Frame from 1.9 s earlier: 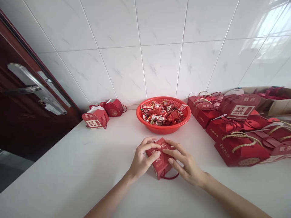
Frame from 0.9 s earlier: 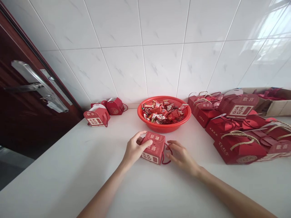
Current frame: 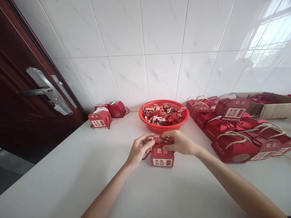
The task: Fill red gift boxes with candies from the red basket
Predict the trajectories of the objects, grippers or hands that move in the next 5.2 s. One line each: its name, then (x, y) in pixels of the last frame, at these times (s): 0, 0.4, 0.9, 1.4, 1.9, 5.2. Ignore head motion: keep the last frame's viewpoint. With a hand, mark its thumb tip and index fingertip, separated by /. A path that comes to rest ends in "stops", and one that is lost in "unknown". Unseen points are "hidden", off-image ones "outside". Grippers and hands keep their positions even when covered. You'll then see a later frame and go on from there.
left hand: (155, 140)/(155, 137) (147, 143)/(152, 130) (156, 144)/(155, 130) (156, 143)/(154, 134) (158, 144)/(159, 141) (161, 147)/(162, 148)
right hand: (164, 148)/(165, 145) (162, 137)/(166, 137) (152, 143)/(161, 140) (164, 134)/(163, 136) (166, 133)/(167, 135) unknown

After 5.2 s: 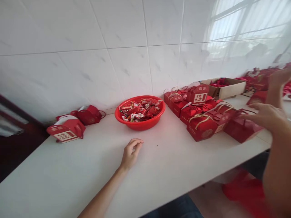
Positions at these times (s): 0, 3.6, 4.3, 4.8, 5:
red gift box with cord handles: (67, 130) (97, 130) (120, 147) (132, 149) (135, 147)
left hand: (141, 143)/(143, 144) (93, 129)/(93, 124) (120, 140)/(120, 129) (126, 141)/(127, 137) (129, 145)/(129, 135)

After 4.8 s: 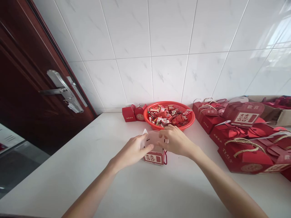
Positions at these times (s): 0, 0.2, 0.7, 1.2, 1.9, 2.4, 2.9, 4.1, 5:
red gift box with cord handles: (155, 151) (157, 150) (161, 149) (161, 146) stops
bunch of red wrapped candies: hidden hidden hidden hidden hidden hidden hidden (172, 109) (179, 110)
left hand: (153, 143)/(153, 138) (155, 147)/(155, 136) (160, 143)/(157, 131) (157, 121)/(158, 119) (163, 113)/(165, 111) (167, 109)/(167, 111) (164, 110)/(166, 108) (166, 110)/(166, 108) (156, 119)/(158, 116)
right hand: (158, 142)/(160, 141) (164, 145)/(160, 135) (167, 138)/(164, 132) (174, 112)/(172, 114) (167, 118)/(167, 115) (170, 106)/(171, 112) (173, 103)/(169, 108) (170, 107)/(169, 109) (177, 105)/(178, 106)

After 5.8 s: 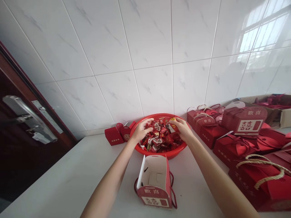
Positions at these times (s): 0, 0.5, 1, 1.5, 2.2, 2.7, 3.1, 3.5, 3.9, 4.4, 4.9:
left hand: (153, 128)/(155, 120) (155, 127)/(155, 121) (159, 131)/(158, 124) (148, 132)/(151, 132) (154, 126)/(152, 123) (151, 121)/(151, 121) (157, 130)/(157, 129) (155, 129)/(155, 127) (154, 134)/(155, 135) (156, 128)/(155, 130) (151, 122)/(152, 127)
right hand: (168, 121)/(170, 121) (168, 123)/(170, 122) (162, 129)/(163, 122) (164, 128)/(167, 123) (165, 128)/(167, 122) (165, 128)/(168, 123) (163, 129)/(166, 123) (163, 128)/(165, 123) stops

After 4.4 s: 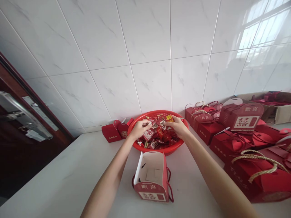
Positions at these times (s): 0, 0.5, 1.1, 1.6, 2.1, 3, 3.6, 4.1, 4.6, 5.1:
left hand: (154, 125)/(153, 127) (148, 119)/(150, 124) (147, 126)/(151, 121) (157, 142)/(158, 139) (154, 143)/(158, 138) (166, 147)/(165, 139) (156, 117)/(157, 121) (157, 119)/(157, 121) (153, 120)/(158, 125) (154, 138)/(162, 137)
right hand: (163, 123)/(165, 120) (162, 123)/(165, 120) (164, 121)/(167, 118) (165, 120)/(168, 117) (165, 120)/(168, 118) (167, 118)/(170, 117) (163, 121)/(165, 117) (161, 123)/(163, 119) (164, 123)/(166, 117) (166, 121)/(168, 116)

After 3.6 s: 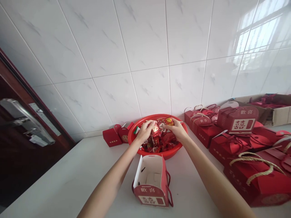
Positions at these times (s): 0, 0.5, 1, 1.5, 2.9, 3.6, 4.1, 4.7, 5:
red gift box with cord handles: (151, 183) (151, 183) (151, 183) (151, 183) (155, 187) (154, 190) (155, 193) (157, 193) (159, 194)
bunch of red wrapped candies: (167, 124) (167, 125) (168, 125) (170, 124) (170, 125) (150, 166) (154, 175) (154, 188) (156, 193)
left hand: (156, 121)/(157, 125) (157, 123)/(157, 125) (153, 124)/(158, 129) (154, 141)/(162, 140) (144, 180)/(146, 165) (146, 190)/(142, 161) (146, 193)/(143, 163) (149, 201)/(146, 168) (150, 204)/(145, 169)
right hand: (162, 125)/(165, 121) (161, 127)/(163, 122) (163, 127)/(166, 121) (165, 124)/(168, 120) (165, 125)/(168, 120) (146, 163)/(144, 160) (150, 170)/(152, 169) (158, 181)/(151, 181) (161, 184)/(152, 186)

